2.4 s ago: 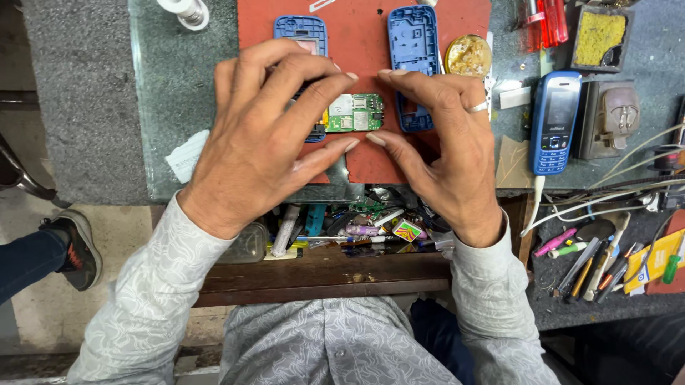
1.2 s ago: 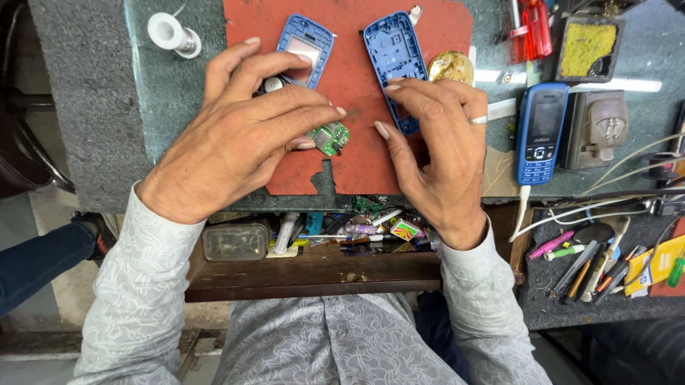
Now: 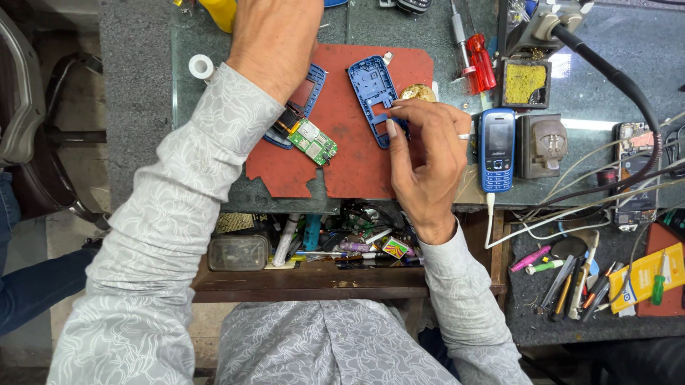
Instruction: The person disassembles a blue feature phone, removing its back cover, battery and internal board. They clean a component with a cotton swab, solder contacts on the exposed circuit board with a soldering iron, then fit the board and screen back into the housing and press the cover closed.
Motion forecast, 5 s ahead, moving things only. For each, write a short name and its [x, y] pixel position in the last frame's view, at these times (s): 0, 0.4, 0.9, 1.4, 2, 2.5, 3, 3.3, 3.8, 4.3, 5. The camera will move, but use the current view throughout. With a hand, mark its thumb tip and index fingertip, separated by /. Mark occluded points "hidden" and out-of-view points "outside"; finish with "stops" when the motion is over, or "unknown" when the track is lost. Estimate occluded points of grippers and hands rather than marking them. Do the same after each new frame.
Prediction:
glue tube with white needle nozzle: hidden hidden hidden hidden hidden hidden hidden hidden [417, 44] [371, 127] [369, 129]
short thin wire: hidden hidden [390, 125] [375, 141] [376, 151] [376, 138] hidden hidden hidden [429, 150] [423, 151]
left hand: [305, 26]/[304, 20] [333, 54]/[322, 50] [386, 136]/[379, 122] [368, 152]/[367, 137] [357, 157]/[354, 148] [328, 133]/[350, 114] unknown
right hand: [393, 124]/[396, 114] [406, 119]/[419, 95] [399, 127]/[400, 118] [382, 144]/[388, 130] [387, 148]/[397, 151] [395, 139]/[397, 137] [392, 138]/[398, 129] [403, 133]/[409, 112] [491, 135]/[511, 139] [459, 154]/[481, 154] [445, 157]/[468, 154]

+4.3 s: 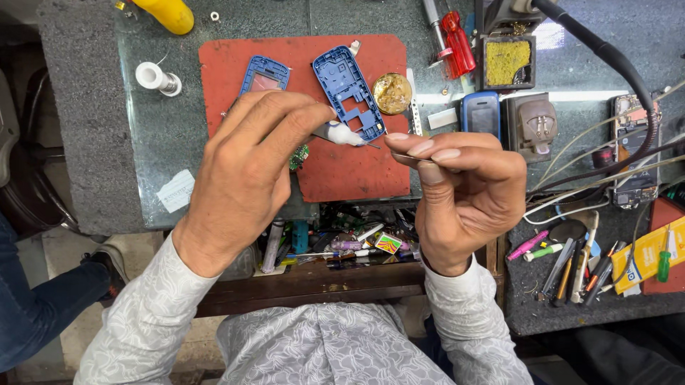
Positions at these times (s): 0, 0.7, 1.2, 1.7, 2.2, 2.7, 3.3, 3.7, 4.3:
left hand: [286, 140]/[322, 112] [278, 145]/[321, 113] [283, 145]/[321, 116] [282, 150]/[321, 118] [279, 148]/[313, 119] [274, 152]/[315, 117] stops
right hand: [427, 154]/[450, 153] [412, 159]/[437, 155] [411, 157]/[436, 156] [409, 158]/[432, 156] [395, 157]/[414, 156] [410, 155]/[434, 155] [416, 149]/[441, 146] stops

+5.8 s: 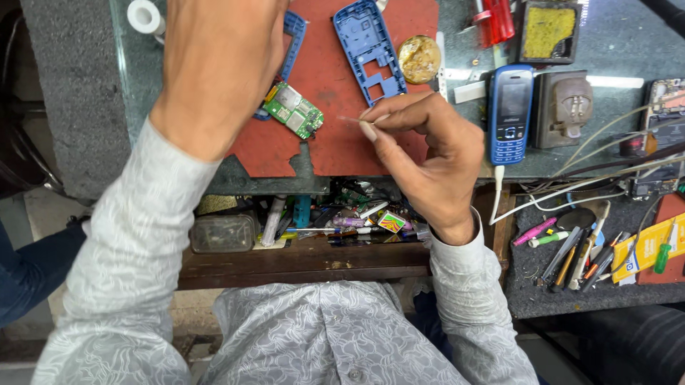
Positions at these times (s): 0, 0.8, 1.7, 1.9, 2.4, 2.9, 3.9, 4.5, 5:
green circuit board: [293, 110] [275, 125] [270, 121] [262, 114] [265, 114] [264, 123] stops
short thin wire: [351, 119] [311, 141] [300, 134] [301, 135] [301, 134] [289, 141] stops
right hand: [375, 127]/[390, 125] [337, 134]/[330, 132] [331, 129]/[324, 126] [334, 127]/[327, 131] [333, 127]/[326, 129] [316, 134]/[315, 135] [312, 134]/[310, 137] [317, 137]/[307, 136] [322, 137]/[309, 134]

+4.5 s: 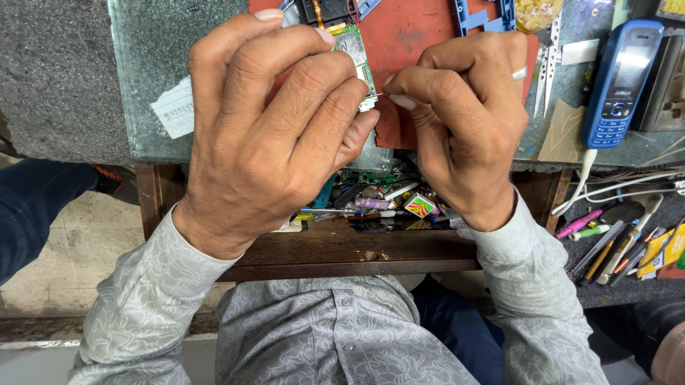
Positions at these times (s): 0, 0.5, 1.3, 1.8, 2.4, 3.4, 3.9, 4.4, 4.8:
green circuit board: [354, 64] [353, 63] [354, 67] [351, 66] [349, 63] [348, 68] [349, 68] [344, 63] [338, 57]
short thin wire: [379, 94] [381, 96] [381, 96] [385, 96] [383, 91] [443, 46] stops
black soldering iron: hidden hidden hidden hidden hidden hidden hidden [530, 160] [473, 176]
left hand: [336, 120]/[340, 86] [335, 122]/[339, 86] [343, 124]/[340, 90] [335, 126]/[335, 88] [339, 122]/[335, 88] [343, 124]/[333, 95] [332, 113]/[333, 100] [321, 114]/[327, 95] [316, 114]/[328, 88]
right hand: [405, 92]/[400, 88] [410, 92]/[403, 85] [416, 96]/[401, 88] [423, 93]/[408, 81] [414, 84]/[413, 83] outside outside [506, 117]/[480, 96] [409, 137]/[418, 108]

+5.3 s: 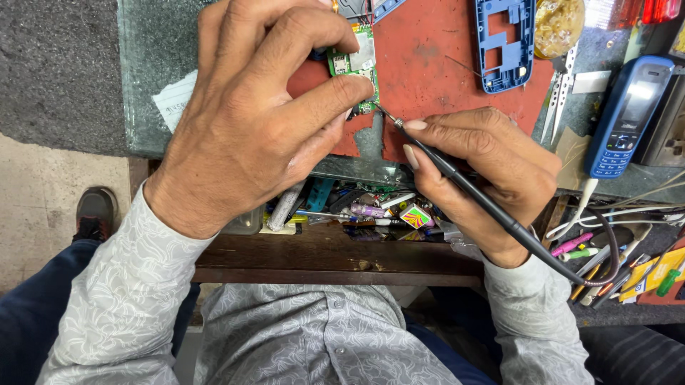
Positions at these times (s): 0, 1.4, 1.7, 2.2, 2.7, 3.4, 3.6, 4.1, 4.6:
black soldering iron: [476, 195] [474, 194] [474, 194] [474, 194] [488, 194] [620, 153] [627, 157] [477, 203] [468, 198]
right hand: [408, 150]/[418, 122] [408, 151]/[415, 120] [408, 150]/[415, 121] [408, 151]/[415, 120] [433, 147]/[448, 132] [586, 93]/[595, 79] [594, 90]/[603, 79] [416, 156]/[431, 133] [408, 149]/[415, 125]

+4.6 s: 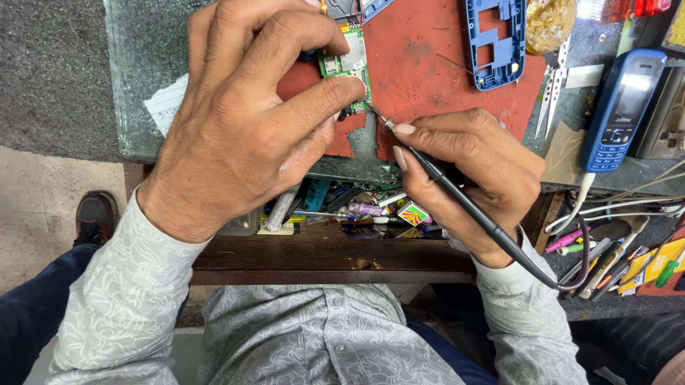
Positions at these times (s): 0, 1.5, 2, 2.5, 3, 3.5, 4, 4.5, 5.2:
black soldering iron: [460, 197] [461, 198] [470, 199] [500, 183] [473, 188] [473, 187] [472, 186] [475, 183] [477, 182]
right hand: [400, 149]/[406, 124] [398, 147]/[403, 123] [418, 157]/[429, 135] [428, 136]/[449, 115] [403, 145]/[419, 125] [403, 144]/[421, 127] [402, 143]/[419, 122] [407, 139]/[422, 121] [411, 136]/[422, 121]

